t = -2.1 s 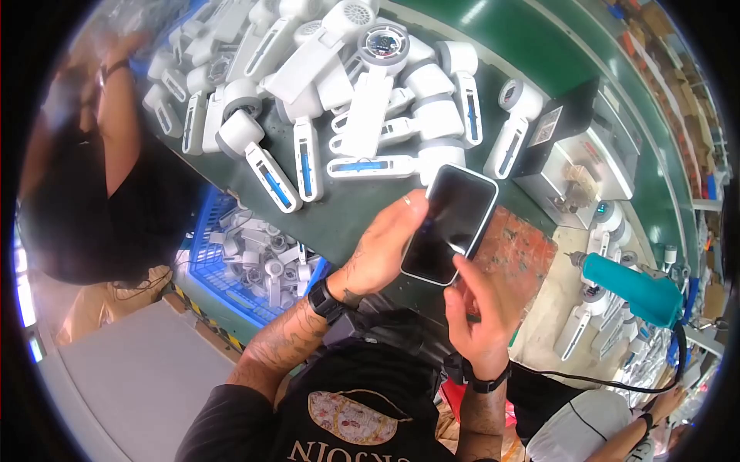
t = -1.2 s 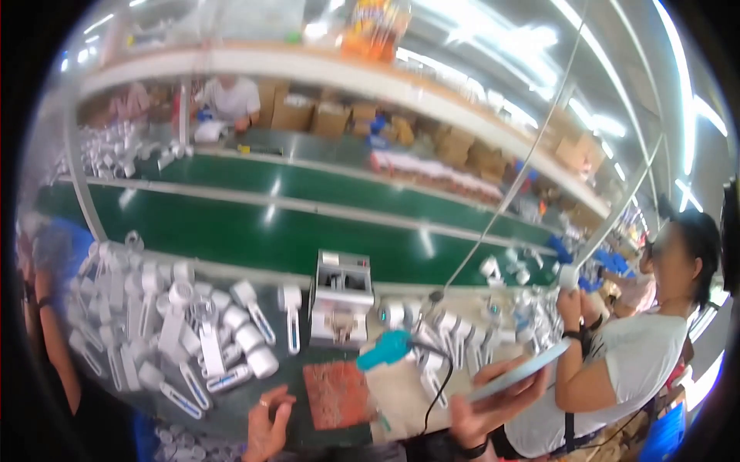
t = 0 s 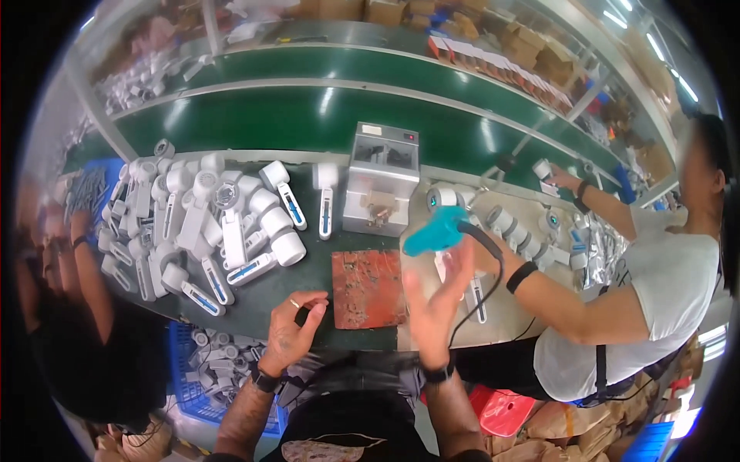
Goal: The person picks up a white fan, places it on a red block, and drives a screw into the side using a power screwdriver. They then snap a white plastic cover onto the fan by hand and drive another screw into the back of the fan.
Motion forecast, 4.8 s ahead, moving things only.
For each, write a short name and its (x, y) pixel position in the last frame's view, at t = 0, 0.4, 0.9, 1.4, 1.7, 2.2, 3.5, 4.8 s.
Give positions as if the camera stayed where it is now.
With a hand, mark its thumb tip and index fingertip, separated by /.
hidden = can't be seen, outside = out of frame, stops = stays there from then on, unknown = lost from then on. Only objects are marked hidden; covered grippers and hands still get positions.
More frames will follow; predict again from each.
teal power screwdriver: (436, 233) (496, 301) (530, 302) (483, 301) (453, 287) (430, 268) (431, 265) (408, 172)
white handheld fan: (471, 284) (471, 284) (442, 240) (411, 285) (408, 289) (404, 289) (406, 288) (392, 277)
left hand: (322, 309)/(324, 297) (409, 284)/(402, 276) (450, 265)/(433, 256) (395, 301)/(401, 283) (398, 305)/(399, 285) (398, 307)/(393, 285) (395, 309)/(384, 296) (395, 292)/(396, 263)
right hand: (412, 271)/(449, 244) (468, 308)/(480, 280) (504, 311)/(508, 287) (486, 322)/(462, 302) (481, 308)/(448, 274) (459, 288)/(430, 252) (452, 295)/(426, 249) (399, 168)/(391, 169)

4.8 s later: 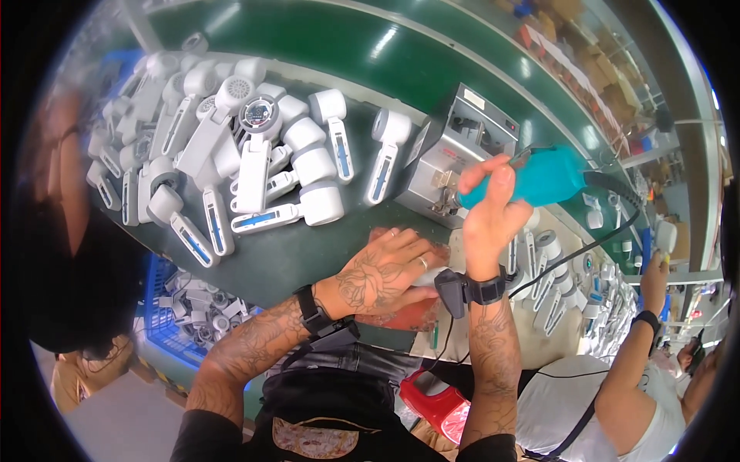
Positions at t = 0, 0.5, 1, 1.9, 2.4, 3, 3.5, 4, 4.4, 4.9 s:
teal power screwdriver: (526, 181) (540, 265) (528, 263) (533, 208) (534, 293) (530, 291) (524, 382) (511, 355) (514, 397) (515, 398)
white handheld fan: (431, 277) (444, 279) (442, 281) (440, 279) (441, 278) (442, 289) (351, 219) (112, 96) hidden hidden
left hand: (428, 293)/(441, 262) (426, 294)/(436, 260) (428, 293)/(441, 257) (424, 279)/(435, 258) (425, 285)/(440, 261) (424, 295)/(443, 269) (343, 271)/(335, 240) (118, 101)/(109, 105) (460, 223)/(474, 188) (510, 263)/(517, 239)
right hand: (503, 164)/(484, 158) (525, 261)/(504, 229) (506, 256)/(491, 249) (512, 188)/(488, 184) (521, 295)/(500, 260) (514, 290)/(492, 271) (523, 409)/(506, 356) (484, 352)/(482, 345) (497, 414)/(487, 366) (493, 410)/(490, 367)

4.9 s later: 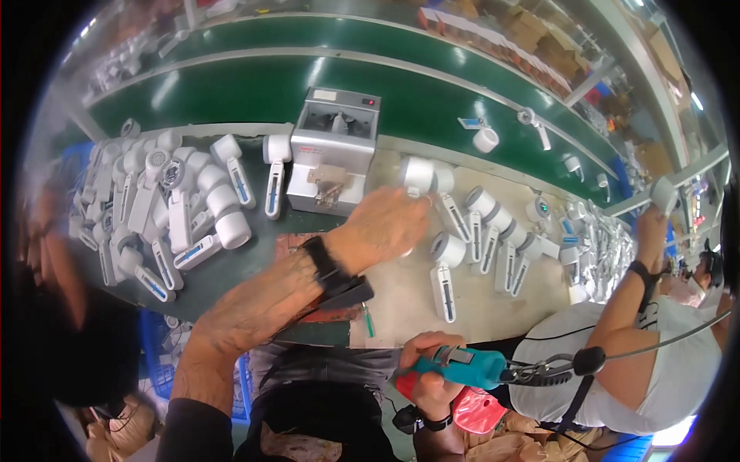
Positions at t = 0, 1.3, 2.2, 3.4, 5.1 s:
teal power screwdriver: (460, 366) (372, 137) (398, 225) (401, 221) (448, 314)
white handheld fan: (415, 188) (337, 270) (347, 270) (353, 268) (105, 217)
left hand: (424, 227)/(424, 202) (346, 286)/(345, 254) (346, 284)/(343, 257) (338, 278)/(344, 250) (105, 233)/(97, 227)
right hand: (425, 382)/(425, 338) (345, 132)/(343, 135) (368, 226)/(370, 220) (367, 218)/(365, 204) (408, 320)/(414, 324)

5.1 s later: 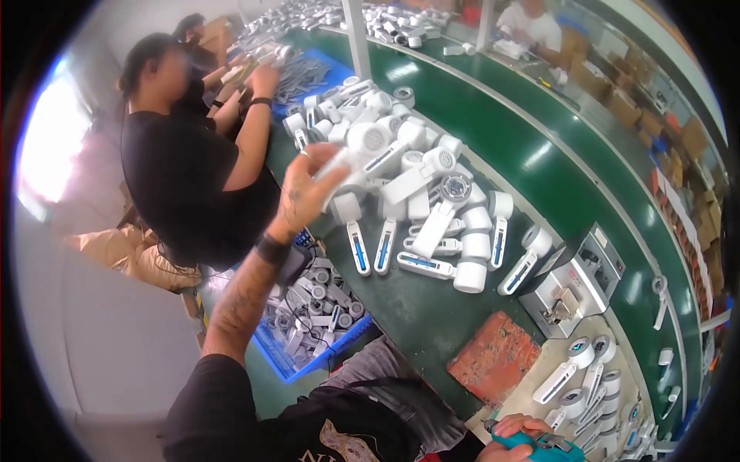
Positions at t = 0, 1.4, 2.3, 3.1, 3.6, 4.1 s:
teal power screwdriver: (536, 445) outside (582, 413) (584, 403) (598, 399) (587, 395)
white handheld fan: (568, 368) (576, 358) (518, 381) stops
left hand: (345, 169)/(338, 154) (561, 386)/(567, 366) (502, 383)/(519, 366) (496, 388)/(504, 372) (504, 385)/(522, 372) (501, 385)/(520, 370)
right hand: (511, 430)/(509, 435) outside/(522, 450) (579, 416)/(576, 374) (574, 399)/(571, 367) (598, 404)/(590, 361) (583, 398)/(577, 359)

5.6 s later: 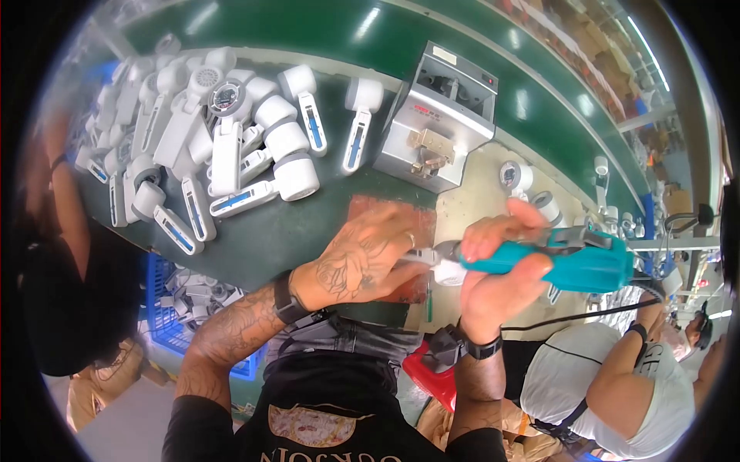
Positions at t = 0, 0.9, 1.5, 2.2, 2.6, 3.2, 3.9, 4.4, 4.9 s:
teal power screwdriver: (548, 260) (537, 202) (522, 228) (512, 137) (536, 202) (525, 258) (539, 363) (501, 350) (507, 356)
white handheld fan: (432, 261) (434, 251) (432, 254) (417, 254) (430, 254) (433, 249) (438, 275) (222, 179) (114, 179)
left hand: (416, 272)/(418, 249) (419, 264)/(430, 235) (420, 266)/(429, 238) (419, 268)/(426, 233) (414, 262)/(425, 230) (419, 260)/(429, 235) (414, 282)/(429, 266) (224, 212)/(203, 187) (119, 185)/(110, 189)
right hand: (547, 265)/(505, 200) (509, 189)/(489, 172) (493, 220)/(479, 211) (486, 112)/(469, 112) (509, 182)/(485, 170) (499, 254)/(484, 234) (513, 372)/(500, 326) (497, 362)/(480, 318) (487, 357)/(475, 316)

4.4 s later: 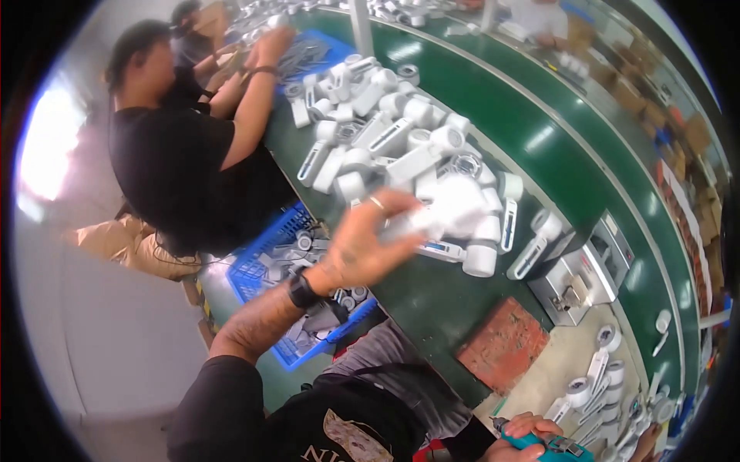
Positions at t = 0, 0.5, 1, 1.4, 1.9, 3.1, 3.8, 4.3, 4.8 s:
teal power screwdriver: (546, 445) (548, 451) outside outside (577, 455) (601, 391) (602, 428) (606, 323) (606, 323)
white handheld fan: (434, 216) (299, 138) hidden hidden hidden hidden hidden hidden hidden
white handheld fan: (568, 403) (568, 403) (568, 403) (568, 403) (541, 412) (522, 379) (514, 366) (500, 373) (501, 374)
left hand: (418, 240)/(414, 211) (300, 145)/(289, 141) (418, 187)/(413, 159) (559, 421)/(553, 392) (523, 405)/(540, 392) (507, 381)/(516, 363) (489, 374)/(495, 357) (484, 380)/(494, 380) (483, 371)/(507, 384)
right hand: (538, 453)/(538, 420) (534, 446)/(536, 417) outside/(544, 445) outside (550, 456)/(556, 428) (591, 397)/(583, 356) outside/(605, 415) (493, 411)/(538, 392) (475, 400)/(518, 384)

